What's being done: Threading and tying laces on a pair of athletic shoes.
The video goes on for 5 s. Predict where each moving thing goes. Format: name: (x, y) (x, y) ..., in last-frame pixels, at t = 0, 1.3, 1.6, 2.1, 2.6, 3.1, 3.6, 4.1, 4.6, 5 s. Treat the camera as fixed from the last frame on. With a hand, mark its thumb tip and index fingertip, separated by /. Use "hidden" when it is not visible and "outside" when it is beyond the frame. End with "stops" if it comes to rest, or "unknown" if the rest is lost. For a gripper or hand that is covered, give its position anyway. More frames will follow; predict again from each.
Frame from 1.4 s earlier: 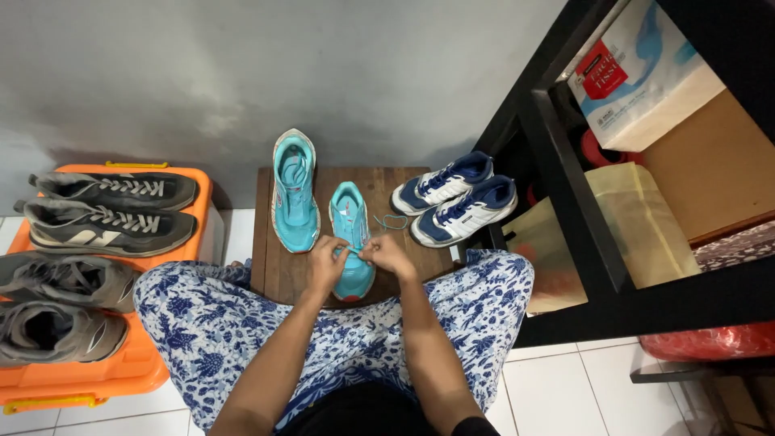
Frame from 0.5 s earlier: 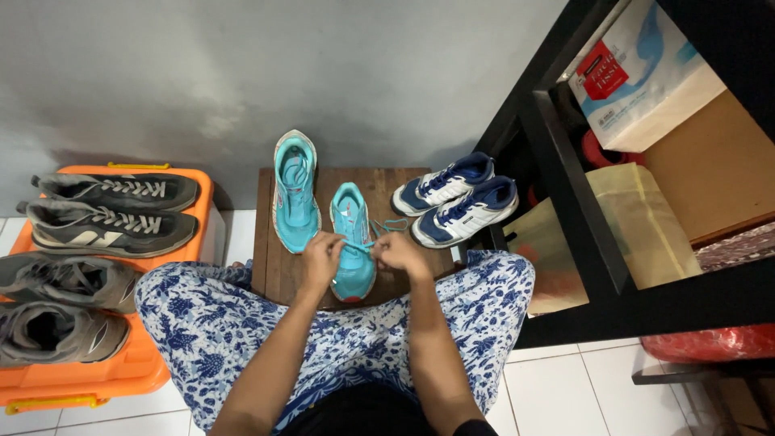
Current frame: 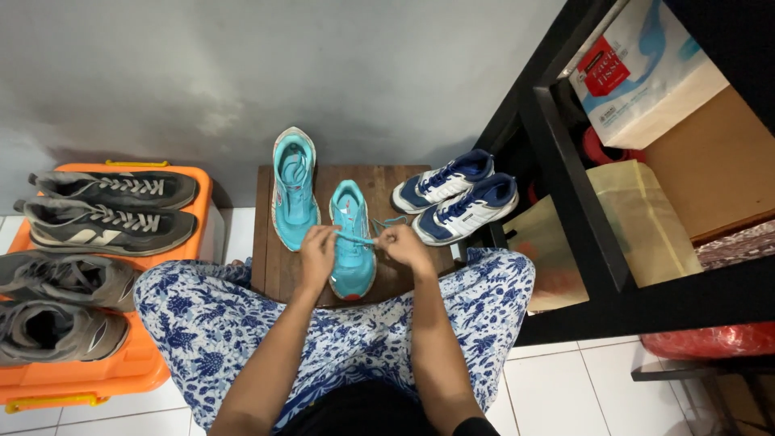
turquoise shoelace: (357, 240) (358, 247) (359, 246) (353, 247) (351, 243) (352, 248) (350, 245) (360, 255) (343, 248) (342, 249)
left hand: (334, 233)/(341, 229) (353, 253)/(357, 243) (357, 258)/(356, 243) (344, 235)/(344, 235) (324, 233)/(322, 228) (334, 242)/(333, 233) (338, 240)/(338, 233) (337, 244)/(338, 238) (332, 245)/(330, 238) (334, 249)/(333, 241)
right hand: (376, 243)/(376, 250) (368, 252)/(354, 248) (361, 250)/(356, 245) (357, 255)/(363, 257) (364, 234)/(369, 244) (363, 243)/(360, 241) (351, 250)/(355, 247) (391, 265)/(398, 264) (350, 245)/(348, 242) (347, 247)/(345, 242)

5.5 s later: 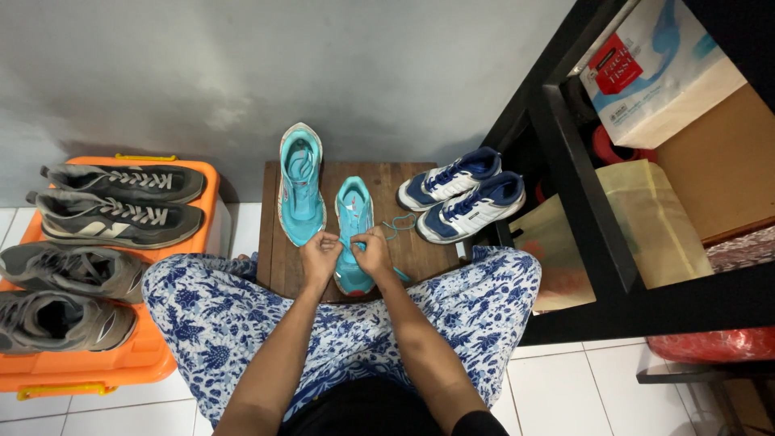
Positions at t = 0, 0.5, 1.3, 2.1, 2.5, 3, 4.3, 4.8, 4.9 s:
turquoise shoelace: (348, 246) (348, 246) (348, 246) (351, 246) (359, 242) (360, 240) (363, 239) (362, 247) (361, 247)
right hand: (352, 245)/(349, 240) (352, 245)/(349, 241) (351, 244)/(349, 237) (357, 242)/(356, 245) (369, 235)/(365, 235) (384, 220)/(380, 219) (385, 216)/(381, 218) (373, 241)/(374, 235) (367, 248)/(368, 248)

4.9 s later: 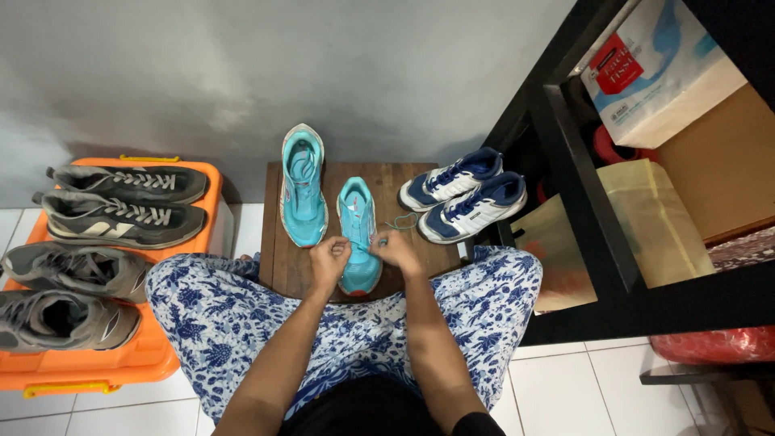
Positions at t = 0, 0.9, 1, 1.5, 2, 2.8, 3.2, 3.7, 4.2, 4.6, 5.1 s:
turquoise shoelace: (362, 246) (366, 242) (366, 242) (365, 241) (365, 239) (368, 237) (368, 237) (364, 240) (358, 241) (351, 241) (338, 236)
left hand: (350, 245)/(349, 242) (349, 245)/(349, 242) (349, 245)/(349, 241) (348, 245)/(349, 241) (349, 245)/(356, 232) (351, 242)/(355, 239) (351, 242)/(356, 239) (358, 250)/(355, 224) (367, 257)/(355, 235) (359, 247)/(350, 224) (336, 240)/(339, 231)
right hand: (368, 247)/(369, 247) (390, 216)/(391, 225) (380, 225)/(389, 228) (377, 239)/(380, 243) (373, 236)/(382, 242) (381, 232)/(390, 237) (383, 228)/(390, 237) (368, 223)/(362, 229) (362, 224)/(359, 228) (353, 221)/(348, 228) (347, 240)/(349, 220)

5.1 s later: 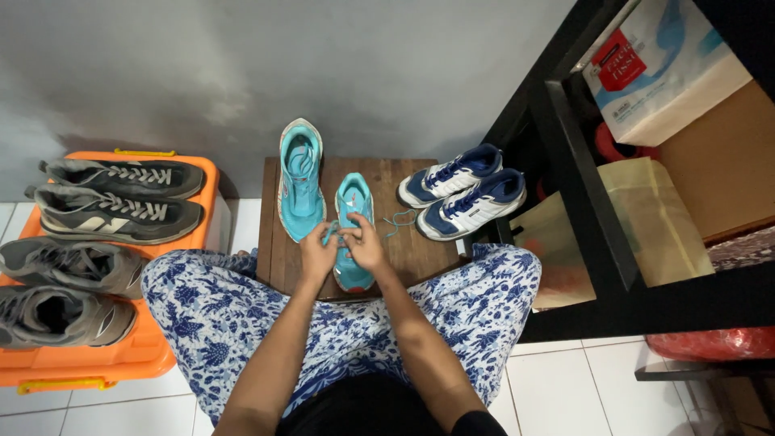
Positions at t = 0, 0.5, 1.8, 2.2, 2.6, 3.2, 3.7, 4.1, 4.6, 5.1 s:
turquoise shoelace: (337, 231) (350, 238) (356, 234) (353, 230) (349, 225) (353, 228) (359, 228) (356, 231) (360, 235) (356, 229)
left hand: (335, 236)/(338, 226) (326, 247)/(327, 245) (348, 237)/(349, 230) (349, 232)/(346, 221) (330, 227)/(325, 214) (323, 222)/(323, 221) (338, 235)/(338, 232) (333, 225)/(335, 220) (368, 260)/(381, 238) (352, 232)/(353, 225)
right hand: (345, 235)/(348, 215) (369, 242)/(370, 234) (365, 230)/(361, 221) (368, 230)/(365, 220) (376, 226)/(372, 216) (379, 227)/(373, 222) (398, 202)/(396, 211) (393, 208)/(391, 205) (415, 206)/(412, 205) (358, 230)/(355, 229)

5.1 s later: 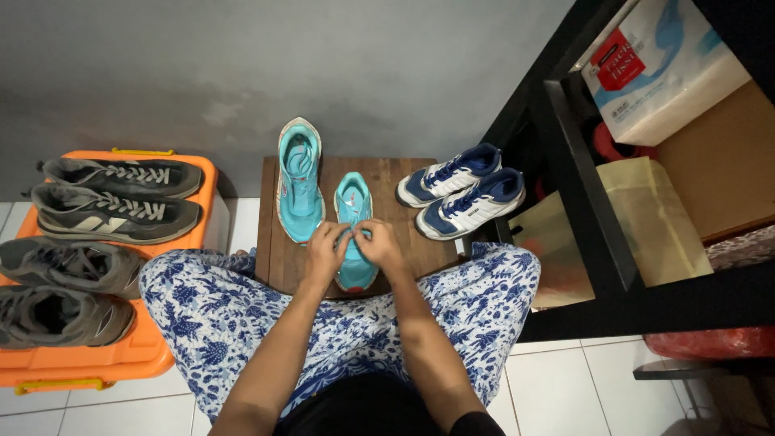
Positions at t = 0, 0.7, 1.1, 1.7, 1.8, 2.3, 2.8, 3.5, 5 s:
left hand: (350, 233)/(351, 226) (334, 232)/(336, 223) (334, 226)/(333, 217) (339, 228)/(336, 221) (340, 228)/(336, 221) (338, 228)/(334, 221) (338, 227)/(331, 220) (341, 225)/(337, 218) (342, 230)/(340, 226)
right hand: (355, 231)/(352, 229) (354, 234)/(349, 234) (352, 235)/(349, 228) (352, 238)/(347, 229) (353, 238)/(347, 230) (352, 239)/(342, 229) (350, 241)/(336, 229) (352, 241)/(346, 231) (351, 233)/(351, 233)

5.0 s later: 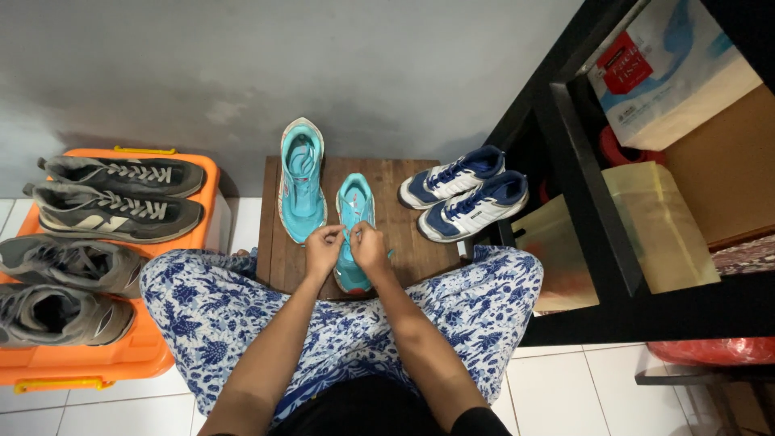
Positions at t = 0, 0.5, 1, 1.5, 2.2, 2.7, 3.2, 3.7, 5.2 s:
turquoise shoelace: (348, 235) (355, 235) (365, 226) (367, 225) (364, 230) stops
right hand: (353, 233)/(354, 233) (369, 233)/(369, 236) (386, 221)/(384, 216) (409, 209)/(411, 210) (378, 230)/(381, 232) (396, 209)/(396, 213) (372, 231)/(374, 226) (386, 230)/(384, 228) (378, 235)/(378, 233)

